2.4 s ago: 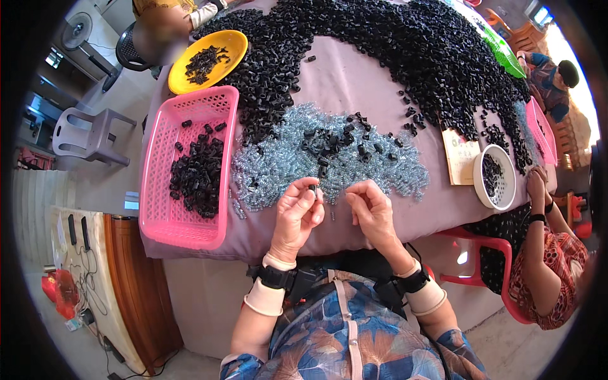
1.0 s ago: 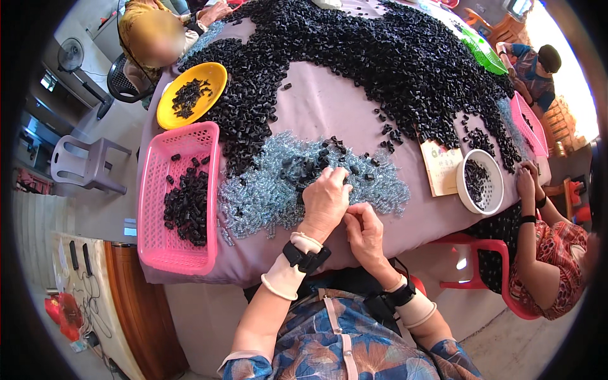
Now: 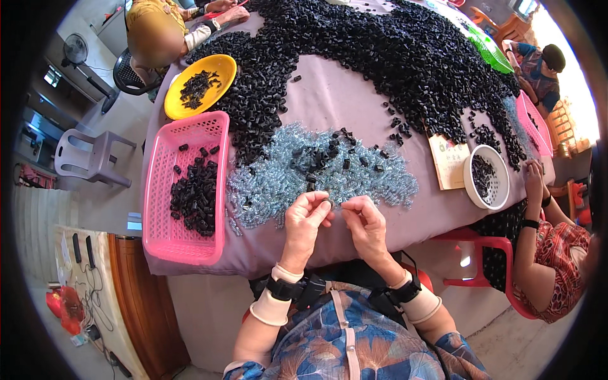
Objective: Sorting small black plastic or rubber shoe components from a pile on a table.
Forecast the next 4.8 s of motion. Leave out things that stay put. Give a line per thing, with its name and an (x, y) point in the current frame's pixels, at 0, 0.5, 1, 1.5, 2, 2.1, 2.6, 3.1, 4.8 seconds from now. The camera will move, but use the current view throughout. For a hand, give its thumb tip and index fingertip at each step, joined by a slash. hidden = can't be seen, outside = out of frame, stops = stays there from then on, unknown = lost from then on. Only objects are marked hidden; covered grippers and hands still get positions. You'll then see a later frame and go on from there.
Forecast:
small black plastic component: (339, 196) (330, 209) (324, 213) (327, 213) (328, 213) (327, 213) (328, 213) (327, 210) (328, 217)
small black plastic component: hidden hidden hidden hidden hidden hidden (354, 153) (338, 215) (331, 220)
left hand: (327, 203)/(327, 195) (324, 209)/(326, 203) (318, 212)/(320, 207) (321, 210)/(324, 206) (320, 211)/(323, 206) (320, 211)/(322, 205) (320, 211)/(323, 206) (321, 210)/(322, 203) (324, 217)/(322, 206)
right hand: (346, 211)/(347, 207) (336, 216)/(339, 213) (329, 217)/(329, 212) (360, 152)/(360, 149) (358, 154)/(358, 148) (361, 155)/(361, 149) (357, 155)/(355, 150) (344, 217)/(339, 212) (325, 229)/(321, 212)

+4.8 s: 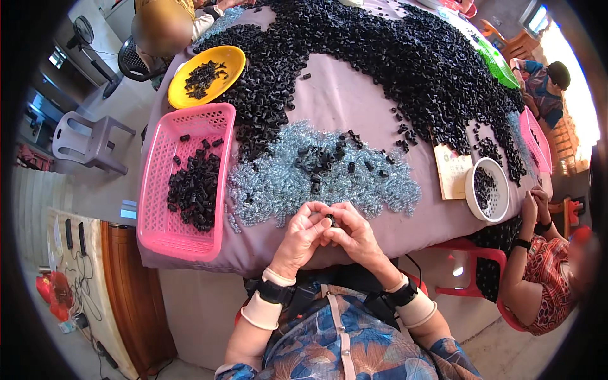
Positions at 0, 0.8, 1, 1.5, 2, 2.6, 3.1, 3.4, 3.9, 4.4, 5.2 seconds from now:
small black plastic component: (331, 219) (299, 209) (252, 202) hidden hidden hidden hidden hidden hidden hidden hidden
small black plastic component: hidden hidden hidden hidden hidden hidden hidden hidden hidden (355, 141) (345, 183)
left hand: (326, 219)/(325, 208) (300, 212)/(302, 202) (252, 205)/(254, 196) (257, 202)/(258, 197) (320, 224)/(321, 217) (321, 219)/(320, 215) (327, 214)/(324, 214) (313, 204)/(311, 206) (331, 159)/(328, 158) (353, 146)/(355, 135) (346, 188)/(345, 181)
right hand: (326, 231)/(323, 214) (331, 224)/(330, 219) (326, 227)/(328, 223) (324, 226)/(320, 221) (327, 225)/(326, 221) (333, 218)/(334, 210) (333, 220)/(333, 218) (335, 223)/(336, 219) (363, 221)/(366, 218) (360, 219)/(363, 216) (360, 216)/(363, 213)

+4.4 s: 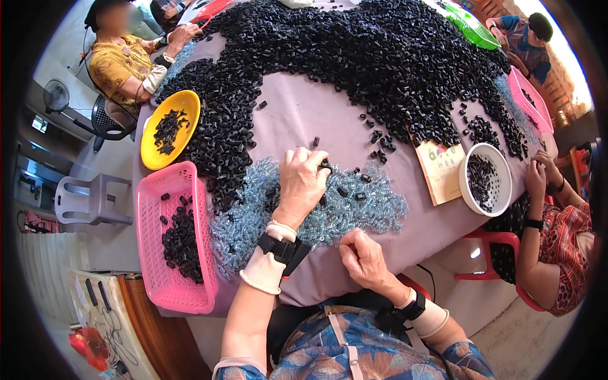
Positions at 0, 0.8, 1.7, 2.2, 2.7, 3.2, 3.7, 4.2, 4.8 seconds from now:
small black plastic component: (325, 164) (319, 216) (321, 254) (318, 251) (314, 247) (314, 246) (318, 248) stops
small black plastic component: hidden hidden (326, 168) (326, 168) (326, 168) (326, 168) (326, 168) (321, 155) (318, 202)
left hand: (324, 169)/(324, 157) (321, 221)/(319, 214) (313, 249)/(318, 243) (310, 247)/(314, 242) (309, 245)/(312, 240) (309, 246)/(312, 240) (312, 246)/(316, 241) stops
right hand: (344, 247)/(346, 244) (344, 244)/(346, 241) (332, 258)/(333, 254) (328, 256)/(327, 253) (322, 251)/(322, 248) (323, 251)/(323, 246) (326, 250)/(326, 242) (324, 150)/(322, 148) (336, 206)/(328, 198)

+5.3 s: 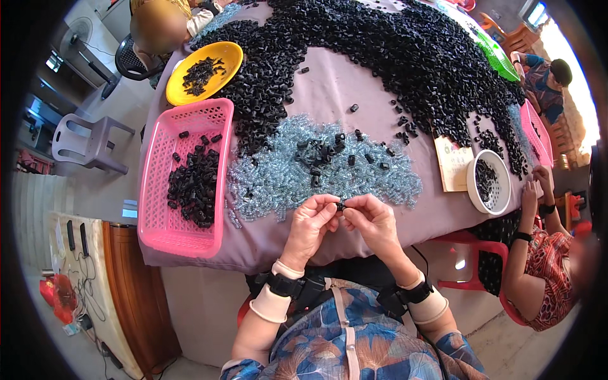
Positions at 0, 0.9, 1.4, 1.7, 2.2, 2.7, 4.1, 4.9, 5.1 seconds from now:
small black plastic component: (339, 206) (337, 210) (335, 214) (336, 214) (336, 212) (258, 190) hidden hidden hidden
left hand: (332, 205)/(336, 199) (333, 208)/(337, 200) (329, 210)/(328, 201) (330, 210)/(329, 201) (331, 211)/(330, 198) (256, 195)/(257, 184) (341, 205)/(340, 201) (340, 197)/(340, 204) (339, 200)/(342, 203)
right hand: (347, 210)/(347, 205) (336, 216)/(341, 209) (328, 224)/(327, 207) (329, 226)/(327, 208) (329, 219)/(329, 209) (359, 214)/(358, 209) (348, 204)/(347, 204) stops

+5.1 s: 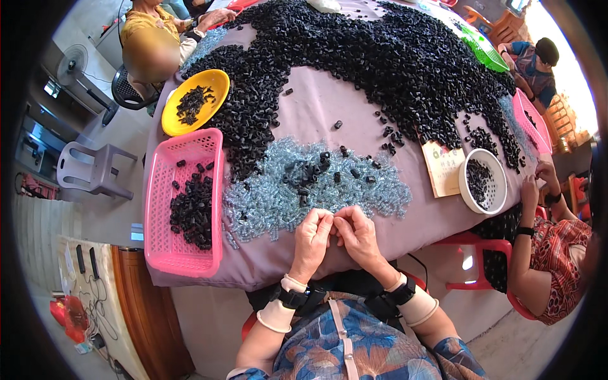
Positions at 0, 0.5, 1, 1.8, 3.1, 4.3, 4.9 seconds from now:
small black plastic component: (303, 200) (303, 200) (305, 201) hidden (320, 226) (318, 227) (317, 232)
left hand: (330, 216)/(333, 220) (322, 213)/(319, 218) (313, 205)/(302, 200) (325, 224)/(328, 216) (315, 222)/(317, 224) (315, 220)/(318, 221) (317, 225)/(320, 223)
right hand: (337, 220)/(338, 218) (339, 222)/(339, 218) (337, 225)/(338, 221) (335, 226)/(337, 221) (324, 233)/(326, 224) stops

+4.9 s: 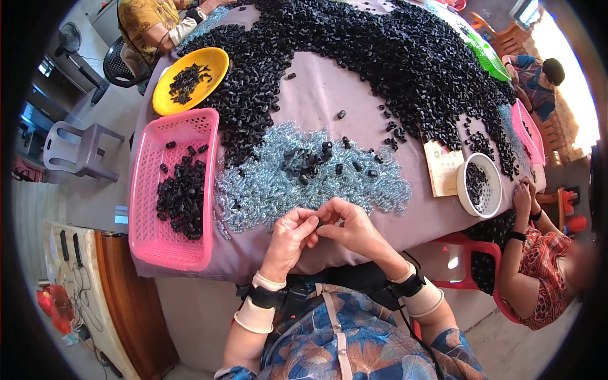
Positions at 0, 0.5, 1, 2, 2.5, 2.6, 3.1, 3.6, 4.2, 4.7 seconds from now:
small black plastic component: (378, 159) (376, 152) (366, 147) (325, 224) (321, 224) stops
right hand: (324, 225)/(324, 214) (377, 146)/(377, 145) (369, 145)/(369, 146) (329, 227)/(328, 220) (325, 226)/(326, 222) (323, 227)/(325, 223) (314, 231)/(320, 221) (315, 229)/(322, 219) (312, 232)/(312, 215) (315, 228)/(323, 223)

